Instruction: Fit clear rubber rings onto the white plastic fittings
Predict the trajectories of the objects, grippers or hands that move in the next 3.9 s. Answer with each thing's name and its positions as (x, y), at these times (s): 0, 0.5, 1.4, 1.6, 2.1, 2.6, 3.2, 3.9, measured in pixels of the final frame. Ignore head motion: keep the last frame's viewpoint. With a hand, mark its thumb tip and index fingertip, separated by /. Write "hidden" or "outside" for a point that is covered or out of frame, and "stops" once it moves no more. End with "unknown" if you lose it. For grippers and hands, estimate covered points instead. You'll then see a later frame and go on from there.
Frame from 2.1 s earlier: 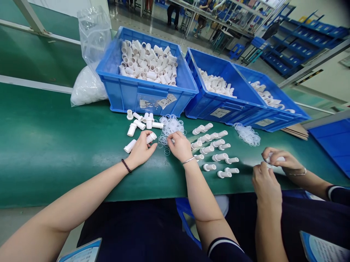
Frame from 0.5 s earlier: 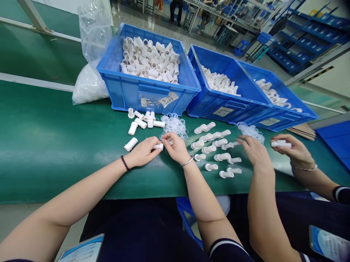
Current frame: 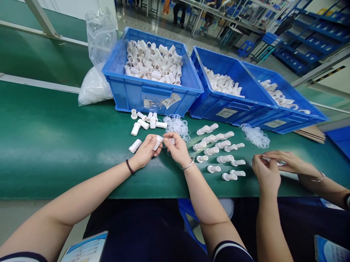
white plastic fitting: (157, 143) (154, 143) (217, 142) (220, 152) (209, 146) (221, 167) hidden hidden
white plastic fitting: (171, 141) (171, 135) (209, 142) hidden hidden hidden hidden hidden
white plastic fitting: (135, 146) (135, 146) (141, 147) (142, 146) (144, 145) (154, 141) (153, 142) (151, 142)
left hand: (158, 137)/(159, 140) (155, 136)/(156, 136) (147, 154)/(148, 143) (142, 150)/(145, 144) (144, 149)/(147, 144) (156, 146)/(158, 136) (157, 142)/(157, 138) (157, 144)/(155, 142)
right hand: (165, 140)/(164, 137) (167, 139)/(170, 129) (209, 146)/(212, 134) (216, 154)/(217, 146) (209, 151)/(209, 144) (224, 169)/(223, 164) (171, 152)/(170, 153) (159, 138)/(158, 139)

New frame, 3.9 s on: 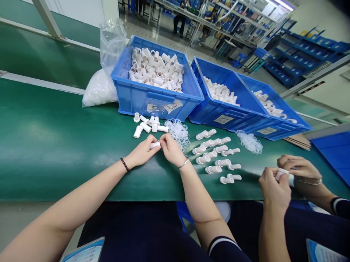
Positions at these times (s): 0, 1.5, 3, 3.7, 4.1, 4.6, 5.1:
white plastic fitting: (155, 145) hidden (169, 141) (173, 144) (185, 140) hidden hidden
white plastic fitting: (138, 132) (137, 129) (153, 138) (169, 136) (180, 132) hidden hidden
white plastic fitting: (145, 127) (145, 127) (145, 127) (144, 136) (143, 139) (150, 140) (150, 141)
left hand: (160, 146)/(158, 145) (138, 131)/(137, 125) (155, 135)/(156, 136) (147, 148)/(147, 137) (144, 145)/(143, 141) (155, 144)/(152, 141) (156, 144)/(152, 142)
right hand: (162, 141)/(160, 142) (171, 140)/(170, 140) (161, 137)/(162, 136) (171, 133)/(169, 131) (183, 131)/(184, 128) (242, 150)/(245, 149) unknown

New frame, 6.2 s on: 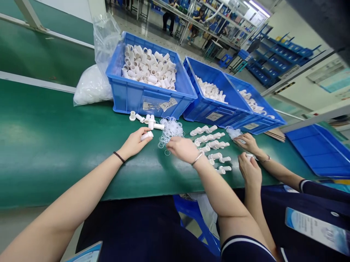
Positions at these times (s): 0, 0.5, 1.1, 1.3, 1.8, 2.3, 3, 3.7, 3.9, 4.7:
white plastic fitting: (151, 124) (151, 124) (151, 124) (151, 124) (151, 124) (151, 124) (152, 124) (156, 130) (154, 133) (153, 141)
left hand: (152, 137)/(151, 131) (152, 139)/(150, 131) (154, 141)/(150, 136) (154, 143)/(151, 141) (152, 132)/(152, 135) (151, 130)/(153, 138) (149, 131)/(152, 117) (154, 136)/(153, 133) (155, 134)/(156, 133) (158, 143)/(155, 140)
right hand: (172, 144)/(170, 145) (165, 146)/(164, 147) (155, 136)/(155, 136) (155, 136)/(155, 137) (158, 132)/(155, 134) (155, 134)/(151, 132) (163, 140)/(160, 140) (159, 136)/(161, 131) (158, 137)/(157, 137) (158, 136)/(157, 136)

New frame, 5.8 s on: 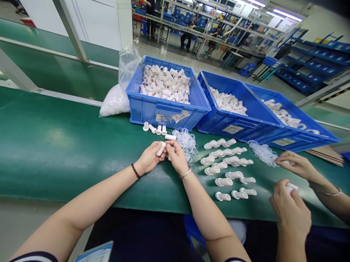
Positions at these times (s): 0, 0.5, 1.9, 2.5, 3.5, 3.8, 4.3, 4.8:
white plastic fitting: (171, 137) (171, 137) (171, 137) (171, 137) (159, 141) (161, 148) stops
clear rubber ring: hidden hidden hidden hidden (178, 146) (169, 148) (168, 151) (166, 146)
left hand: (163, 141)/(163, 146) (169, 149)/(168, 141) (163, 142)/(162, 142) (161, 142)/(159, 140) (162, 143)/(161, 138) (167, 152)/(165, 146) (168, 153)/(165, 151) (164, 144)/(165, 148)
right hand: (182, 149)/(180, 148) (166, 149)/(171, 135) (260, 152)/(265, 146) (194, 133)/(196, 130) (176, 147)/(176, 148) (171, 146)/(170, 148) (169, 148)/(168, 150) (169, 145)/(166, 145)

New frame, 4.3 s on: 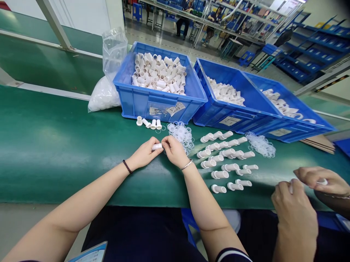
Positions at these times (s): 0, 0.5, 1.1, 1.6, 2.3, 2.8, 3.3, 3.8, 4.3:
white plastic fitting: (157, 146) (157, 145) (157, 145) (164, 141) (208, 175) hidden hidden hidden hidden
left hand: (162, 148)/(159, 147) (157, 139)/(159, 143) (155, 138)/(158, 139) (156, 138)/(157, 136) (159, 144)/(157, 137) (162, 144)/(160, 138) (160, 148)/(161, 145) (160, 141)/(162, 143) (160, 144)/(162, 144)
right hand: (164, 143)/(162, 145) (163, 140)/(160, 140) (160, 141)/(160, 138) (166, 148)/(167, 138) (207, 175)/(208, 171) (202, 165)/(205, 161) (183, 101)/(183, 96) (158, 88)/(146, 78) unknown

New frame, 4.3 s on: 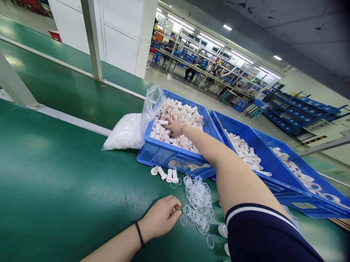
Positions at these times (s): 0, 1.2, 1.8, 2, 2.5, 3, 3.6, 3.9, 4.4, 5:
handful of white plastic fittings: hidden (177, 122) (192, 92) (218, 99) (175, 184) (170, 194) (179, 205) stops
white plastic fitting: hidden hidden hidden hidden hidden hidden (153, 209) (150, 210) (172, 223) (171, 235)
clear rubber ring: hidden hidden hidden hidden hidden hidden hidden hidden (184, 230) (180, 236)
left hand: (179, 213)/(181, 212) (178, 213)/(181, 214) (179, 211)/(180, 212) (177, 210)/(179, 201) (170, 211)/(170, 183) (166, 209)/(171, 184) (160, 222)/(159, 194) (156, 219)/(155, 197) (178, 229)/(177, 216) (181, 246)/(176, 230)

